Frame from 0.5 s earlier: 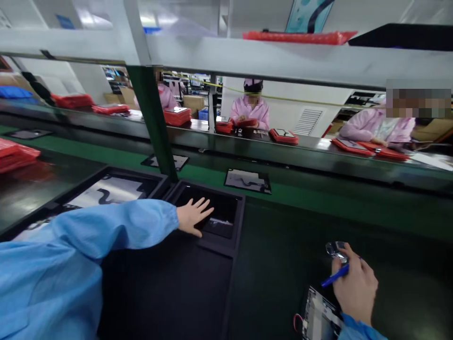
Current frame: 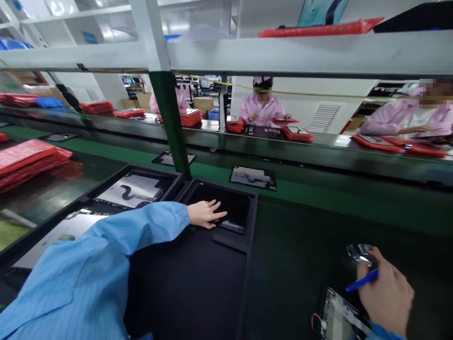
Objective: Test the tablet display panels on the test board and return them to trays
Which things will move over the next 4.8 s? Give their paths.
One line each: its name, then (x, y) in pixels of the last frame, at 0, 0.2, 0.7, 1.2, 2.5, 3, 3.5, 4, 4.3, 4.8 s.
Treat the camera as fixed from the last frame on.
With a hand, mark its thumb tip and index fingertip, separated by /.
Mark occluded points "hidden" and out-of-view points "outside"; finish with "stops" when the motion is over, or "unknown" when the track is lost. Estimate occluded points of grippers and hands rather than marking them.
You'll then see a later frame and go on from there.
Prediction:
tablet display panel with silver back and black flex cable: (221, 209) (221, 209) (221, 206) (243, 168) (326, 333) (299, 283) (282, 267) (287, 262) stops
blue pen: (362, 281) (363, 281) (363, 282) (355, 281) outside outside outside outside outside (314, 330)
left hand: (214, 224)/(226, 212) (212, 221)/(228, 212) (215, 213)/(225, 207) (235, 176)/(234, 165) (306, 273)/(326, 265) (262, 256)/(279, 251) (277, 299)/(283, 257) (277, 287)/(289, 250) (280, 289)/(292, 253) (279, 260)/(291, 252)

